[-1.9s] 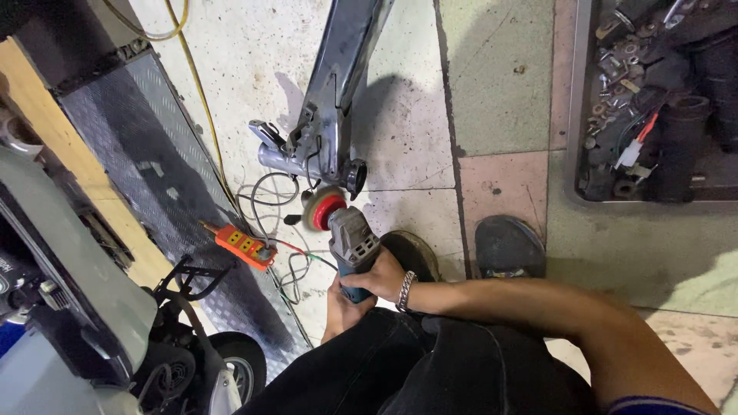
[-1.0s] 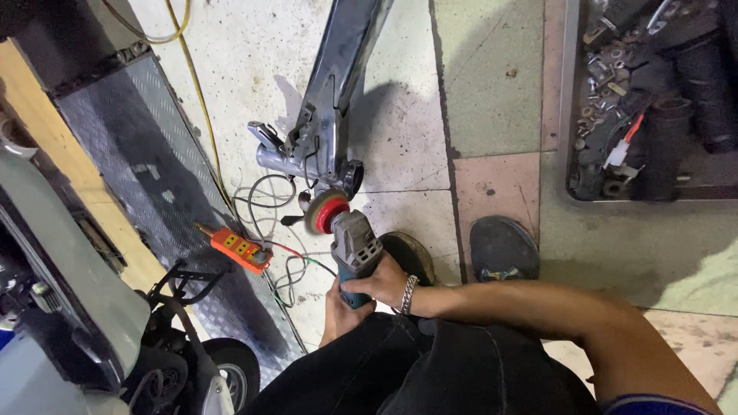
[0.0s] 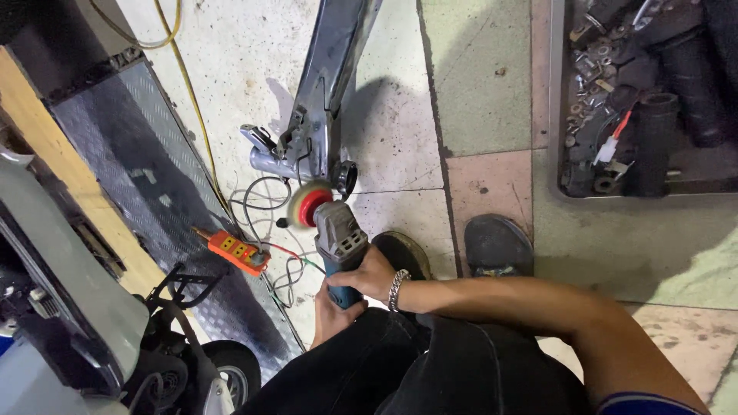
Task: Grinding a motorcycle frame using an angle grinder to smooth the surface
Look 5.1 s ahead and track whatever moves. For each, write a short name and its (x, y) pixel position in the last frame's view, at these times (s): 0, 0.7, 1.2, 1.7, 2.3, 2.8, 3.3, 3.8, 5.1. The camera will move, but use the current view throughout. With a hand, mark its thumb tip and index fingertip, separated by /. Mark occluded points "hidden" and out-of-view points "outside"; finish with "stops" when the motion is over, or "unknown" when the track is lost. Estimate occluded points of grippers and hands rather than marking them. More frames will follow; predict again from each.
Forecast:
teal angle grinder with red wire brush: (340, 241) (316, 241) (300, 236) (303, 237) (304, 242) (298, 242) (434, 201) (446, 236) (372, 234)
dark metal motorcycle frame: (331, 67) (331, 67) (331, 67) (331, 67) (331, 67) (331, 67) (331, 67) (274, 6) (324, 54)
black power cord with green and red tape: (287, 277) (287, 277) (287, 277) (287, 277) (287, 277) (287, 277) (287, 277) (287, 277) (331, 344)
left hand: (364, 302)/(349, 287) (355, 311)/(351, 293) (343, 304)/(335, 277) (347, 305)/(343, 289) (347, 312)/(347, 300) (364, 308)/(341, 277) (342, 175)/(373, 169) (312, 173)/(317, 175) (381, 330)/(378, 324)
right hand: (327, 281)/(330, 263) (302, 281)/(320, 250) (285, 270)/(311, 237) (291, 272)/(314, 243) (291, 278)/(314, 248) (273, 292)/(298, 243) (402, 209)/(418, 189) (409, 232)/(428, 218) (351, 230)/(365, 211)

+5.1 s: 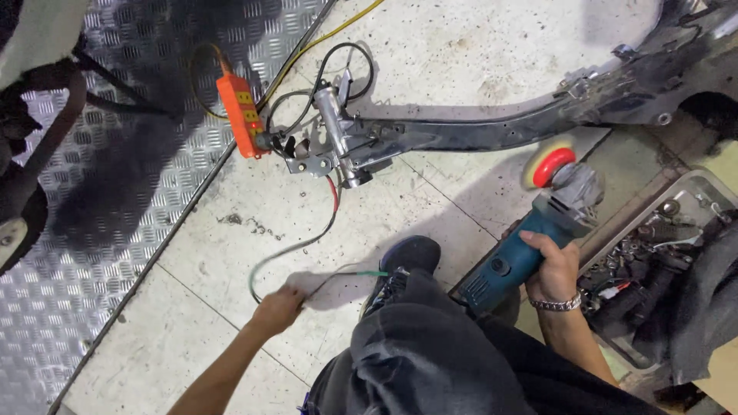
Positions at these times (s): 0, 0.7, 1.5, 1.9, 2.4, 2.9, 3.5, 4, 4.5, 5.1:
teal angle grinder with red wire brush: (532, 240) (491, 216) (470, 205) (502, 186) (434, 256) (414, 338) outside outside outside outside
dark metal motorcycle frame: (565, 115) (565, 115) (565, 115) (565, 115) (565, 115) (571, 126) (644, 117) stops
black power cord with green and red tape: (259, 290) (260, 259) (267, 236) (266, 257) (121, 397) (282, 246) (282, 246) (215, 189) outside outside
left hand: (301, 310)/(299, 302) (357, 259)/(343, 241) (475, 283)/(486, 243) (372, 260)/(363, 256) outside (307, 152)/(304, 162) (363, 320)/(361, 308) outside unknown
right hand: (518, 224)/(534, 221) (459, 237)/(469, 220) (442, 212)/(460, 202) (474, 183)/(484, 175) (387, 249)/(412, 232) (417, 336)/(405, 315) outside outside outside outside

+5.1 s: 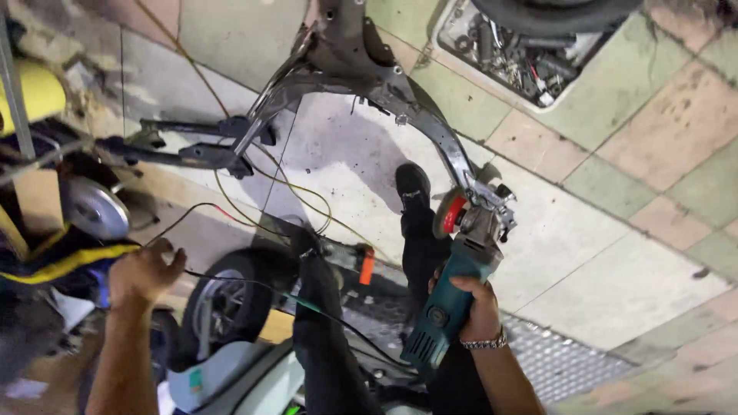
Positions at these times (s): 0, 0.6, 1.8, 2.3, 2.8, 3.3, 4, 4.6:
teal angle grinder with red wire brush: (458, 280) (422, 215) (425, 168) (420, 161) (425, 171) (434, 173) stops
black power cord with green and red tape: (202, 272) (365, 102) stops
left hand: (181, 253)/(171, 255) (394, 266)/(397, 237) (396, 195)/(402, 186) (384, 184)/(386, 177) (403, 198)/(409, 195) (415, 202)/(416, 193) stops
right hand: (454, 281)/(443, 268) (390, 221)/(410, 214) (412, 187)/(421, 168) (409, 186)/(411, 170) (418, 183)/(422, 171) (416, 177)/(419, 176) (420, 180)/(420, 184) (419, 181)/(421, 184)

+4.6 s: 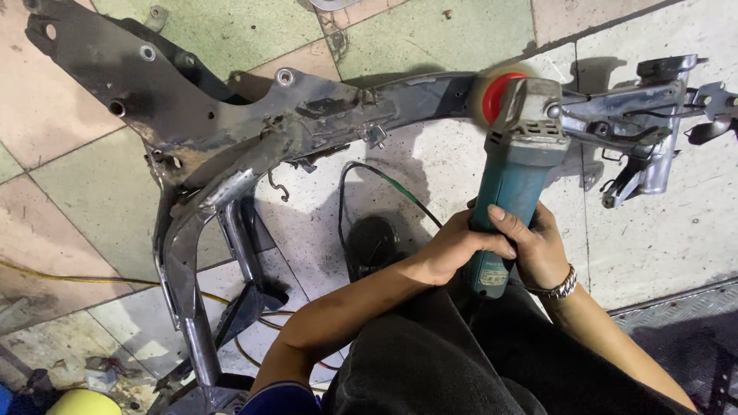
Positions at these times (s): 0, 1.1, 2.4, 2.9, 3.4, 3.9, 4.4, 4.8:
teal angle grinder with red wire brush: (513, 176) (502, 171) (471, 194) (504, 163) (508, 166) (529, 162) (509, 184) (523, 180)
left hand: (523, 252)/(516, 230) (510, 253)/(502, 233) (541, 269)/(476, 253) (582, 262)/(518, 226) (588, 260)/(523, 237) (603, 267)/(527, 234) (576, 281)/(521, 258) (596, 283)/(524, 257)
right hand: (492, 203)/(500, 205) (483, 196)/(495, 195) (480, 278)/(490, 256) (499, 252)/(505, 218) (484, 259)/(502, 224) (495, 262)/(513, 224) (486, 280)/(502, 240) (488, 278)/(503, 243)

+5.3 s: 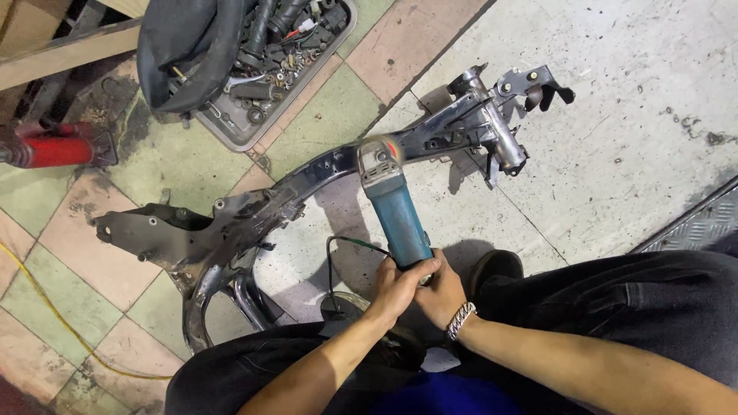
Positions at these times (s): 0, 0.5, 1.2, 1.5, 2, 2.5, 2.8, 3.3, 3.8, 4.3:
teal angle grinder with red wire brush: (392, 206) (403, 203) (416, 199) (398, 208) (389, 207) (364, 207) (378, 202) (362, 206) (370, 204) (362, 206)
left hand: (444, 261)/(419, 261) (445, 265)/(417, 258) (457, 266)/(421, 251) (447, 265)/(413, 257) (441, 264)/(418, 259) (421, 251)/(404, 252) (425, 253)/(405, 249) (411, 249)/(393, 248) (409, 257)/(389, 251) (401, 255)/(381, 252)
right hand: (414, 284)/(421, 255) (413, 286)/(418, 256) (413, 273)/(416, 253) (405, 279)/(414, 254) (413, 284)/(422, 253) (399, 275)/(404, 252) (402, 277)/(409, 256) (391, 279)/(399, 253) (396, 278)/(412, 243) (389, 276)/(400, 244)

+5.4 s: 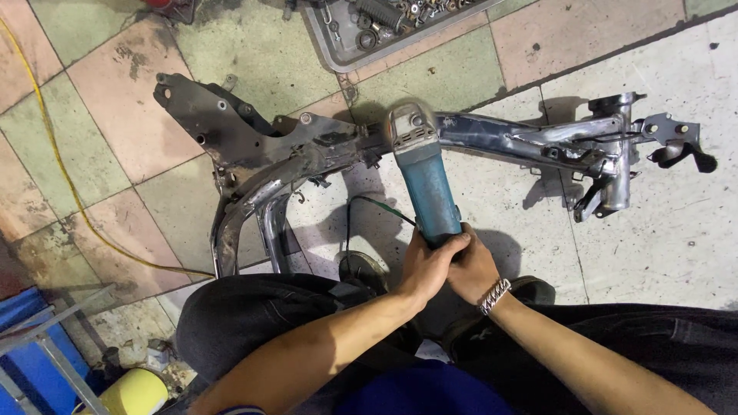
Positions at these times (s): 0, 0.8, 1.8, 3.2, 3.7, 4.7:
teal angle grinder with red wire brush: (424, 175) (437, 178) (444, 195) (517, 168) (546, 172) (546, 179)
left hand: (474, 235)/(444, 227) (478, 242)/(446, 231) (499, 257)/(467, 248) (546, 250)/(496, 228) (564, 254)/(511, 222) (558, 265)/(512, 229)
right hand: (436, 256)/(449, 230) (435, 256)/(459, 226) (442, 272)/(461, 243) (479, 252)/(486, 234) (492, 247)/(500, 234) (482, 249)/(496, 234)

